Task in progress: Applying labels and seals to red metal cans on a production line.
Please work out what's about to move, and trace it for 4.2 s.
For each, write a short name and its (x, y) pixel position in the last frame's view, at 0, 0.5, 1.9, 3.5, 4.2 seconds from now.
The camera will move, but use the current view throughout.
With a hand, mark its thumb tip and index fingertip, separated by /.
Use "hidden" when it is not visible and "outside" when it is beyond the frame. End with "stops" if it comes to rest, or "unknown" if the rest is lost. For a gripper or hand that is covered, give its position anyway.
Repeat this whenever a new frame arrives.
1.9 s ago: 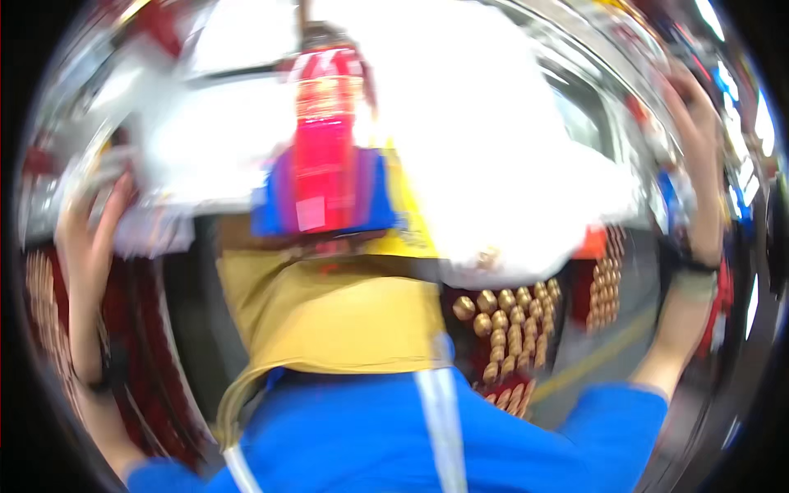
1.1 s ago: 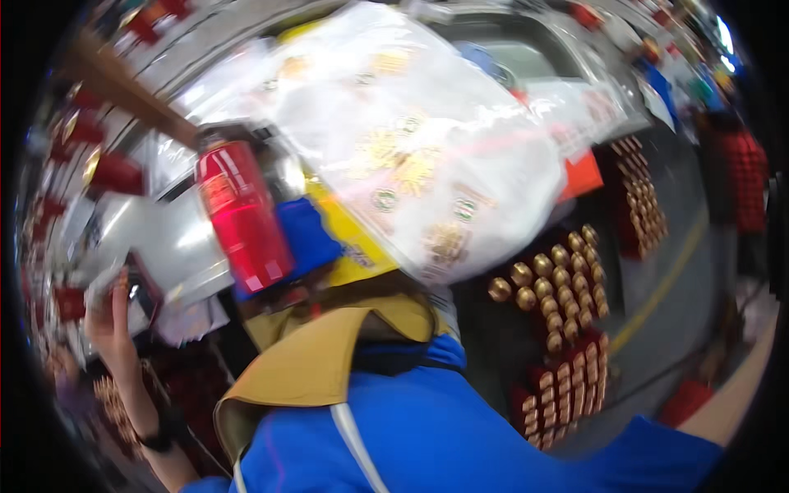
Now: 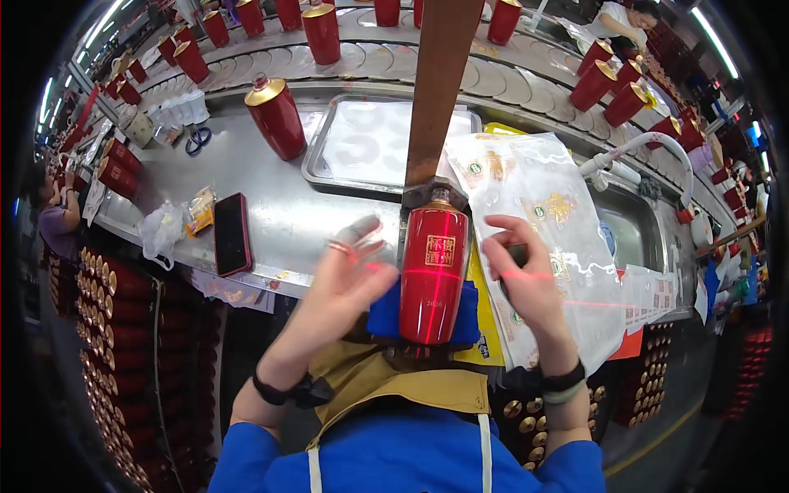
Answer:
red bottle with gold top: (434, 269) (436, 274) (446, 287) (453, 295) (453, 299)
dark green squeegee card: (514, 259) (483, 258) (497, 296) (470, 366) (497, 287)
left hand: (381, 268)/(368, 215) (438, 302)/(413, 251) (451, 313)/(429, 264) (457, 327)/(431, 271) (456, 329)/(428, 272)
right hand: (490, 243)/(490, 223) (444, 251)/(464, 222) (507, 274)/(498, 251) (468, 354)/(472, 339) (470, 276)/(481, 278)

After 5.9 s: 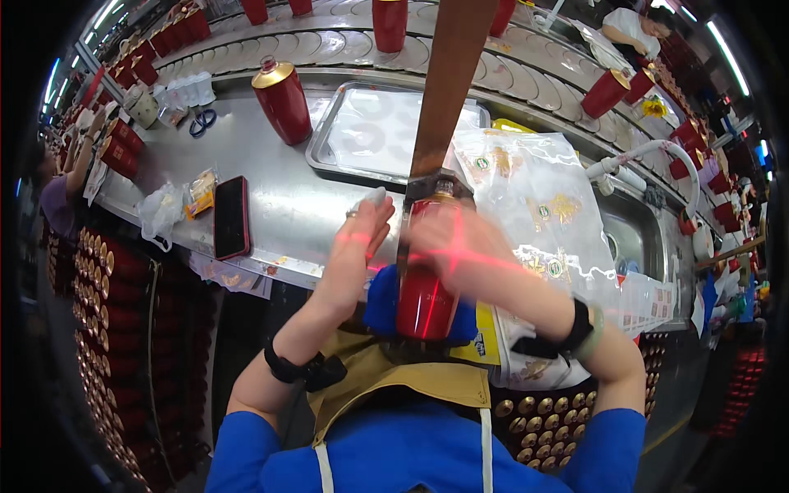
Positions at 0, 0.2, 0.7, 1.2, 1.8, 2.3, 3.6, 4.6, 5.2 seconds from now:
dark green squeegee card: hidden hidden hidden hidden (583, 128) (530, 114) (412, 194) hidden (561, 265)
left hand: (358, 200)/(380, 195) (314, 171)/(346, 165) (219, 133)/(266, 114) (202, 140)/(250, 126) (232, 143)/(282, 153) unknown
right hand: (425, 254)/(411, 236) (438, 271)/(416, 260) (623, 112)/(617, 92) (729, 197)/(726, 184) (597, 165)/(586, 146) (538, 93)/(525, 75) (437, 204)/(429, 184) (423, 322)/(399, 317) (569, 270)/(590, 245)

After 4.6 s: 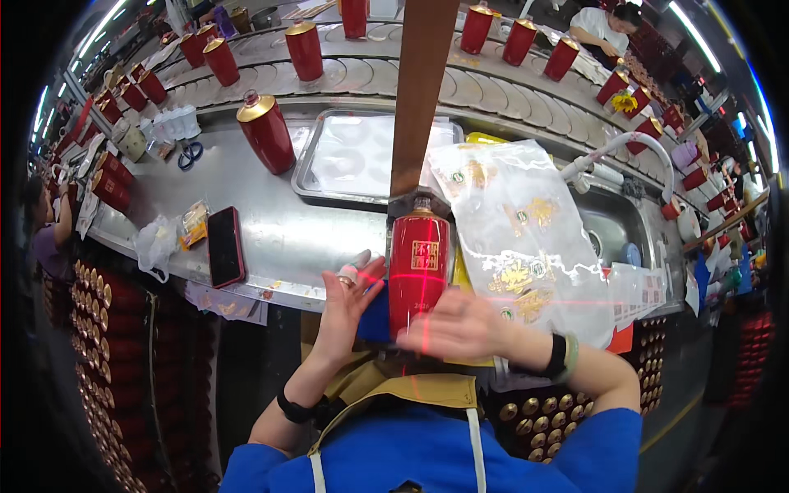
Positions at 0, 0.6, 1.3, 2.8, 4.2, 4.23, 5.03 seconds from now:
red bottle with gold top: (419, 271) (419, 282) (181, 142) (178, 156) stops
red bottle with gold top: (266, 133) (266, 133) (266, 133) (315, 240) (322, 263) (322, 263) (325, 251)
dark green squeegee card: hidden (549, 262) (548, 258) (489, 256) hidden hidden hidden
white paper sheet: (364, 155) (364, 155) (364, 155) (364, 155) (364, 161) (364, 161) (333, 112)
left hand: (324, 270)/(369, 252) (444, 269)/(432, 255) (197, 137)/(177, 138) (358, 270)/(310, 227) (359, 280)/(310, 248) (360, 279)/(311, 248) (363, 277)/(318, 238)
right hand: (423, 330)/(399, 327) (557, 266)/(574, 240) (554, 257)/(567, 237) (470, 249)/(465, 242) (407, 151)/(413, 140) (404, 154)/(409, 139) (414, 89)/(410, 86)

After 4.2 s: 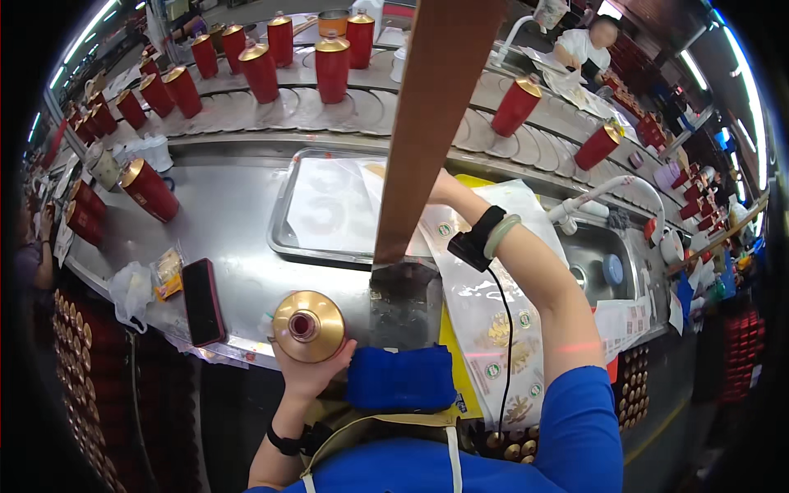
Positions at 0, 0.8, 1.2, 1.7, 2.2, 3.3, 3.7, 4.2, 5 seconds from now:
red bottle with gold top: (308, 328) (313, 314) (295, 302) (271, 282) (263, 285) (298, 320) (304, 330) (316, 305) (285, 298)
dark green squeegee card: hidden hidden hidden (626, 394) hidden (449, 187) (436, 170) (490, 220) (470, 350)
white paper sheet: (348, 206) (313, 167) (469, 179) (648, 364) hidden hidden hidden hidden hidden
gold C-shaped decal: hidden hidden hidden hidden hidden hidden hidden (442, 217) (444, 289)
left hand: (349, 344)/(294, 307) (353, 342)/(302, 300) (332, 325)/(278, 285) (294, 290)/(257, 258) (291, 294)/(251, 257) (342, 339)/(277, 306) (346, 343)/(292, 312) (344, 333)/(305, 289) (259, 302)/(273, 258)
right hand: (391, 197)/(396, 179) (409, 133)/(403, 129) (489, 169)/(477, 157) (644, 386)/(648, 380) (592, 388)/(596, 386) (451, 202)/(443, 178) (423, 182)/(443, 181) (467, 185)/(457, 190) (445, 317)/(439, 284)

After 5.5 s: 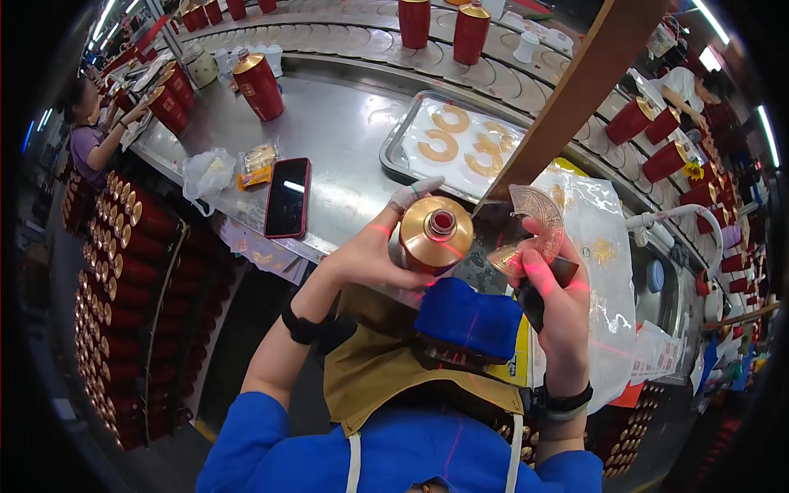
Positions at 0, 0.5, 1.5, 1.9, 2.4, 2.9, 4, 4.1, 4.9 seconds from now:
red bottle with gold top: (433, 235) (442, 242) (447, 238) stops
dark green squeegee card: (542, 293) (537, 282) (507, 270) (503, 269) (506, 265) (506, 264) (505, 265) (505, 265) (495, 258)
gold C-shaped decal: (536, 228) (528, 224) (468, 216) (466, 219) (470, 218) stops
left hand: (438, 288)/(432, 190) (452, 286)/(437, 192) (426, 268)/(407, 218) (420, 259)/(397, 209) (423, 247)/(400, 205) (425, 249)/(402, 208) (425, 250)/(402, 207) (425, 250)/(401, 207) (428, 248)/(409, 209)
right hand: (524, 253)/(522, 222) (512, 254)/(515, 218) (467, 255)/(482, 224) (466, 252)/(479, 223) (470, 247)/(481, 216) (469, 246)/(482, 217) (469, 247)/(481, 220) (468, 247)/(481, 219) (447, 254)/(468, 212)

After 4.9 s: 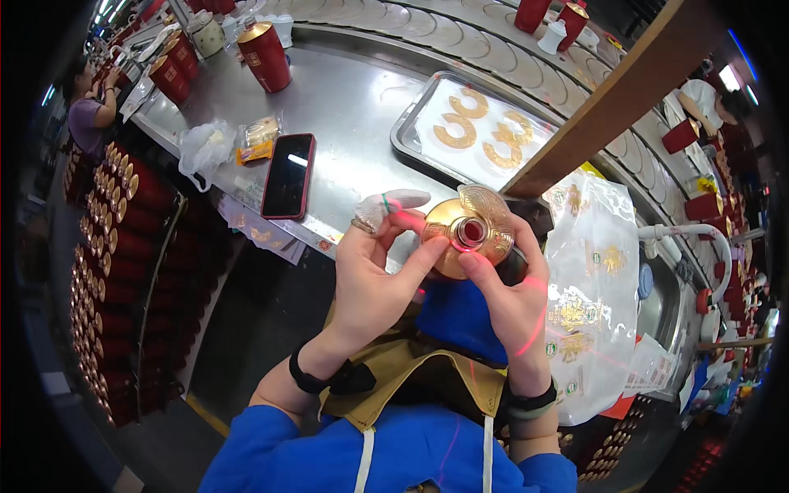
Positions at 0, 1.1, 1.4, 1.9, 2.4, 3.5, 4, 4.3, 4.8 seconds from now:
dark green squeegee card: (512, 265) (516, 269) (515, 269) (515, 269) (519, 273) (524, 278) (522, 281) stops
gold C-shaped decal: (492, 222) (490, 216) (491, 216) (492, 217) (498, 220) (502, 237) (496, 240) (493, 244) (495, 246)
left hand: (440, 248)/(422, 203) (444, 225)/(448, 189) (441, 219)/(450, 195) (437, 218)/(451, 199) (470, 283)/(441, 226) (481, 257)/(476, 238) (472, 265)/(473, 254) (478, 281)/(464, 243) (478, 259)/(477, 254)
right hand: (461, 256)/(486, 211) (465, 259)/(488, 216) (465, 258)/(487, 217) (465, 259)/(485, 220) (485, 253)/(491, 222) (496, 248)/(508, 251) (490, 251)/(502, 253) (482, 258)/(500, 259) (490, 255)/(505, 257)

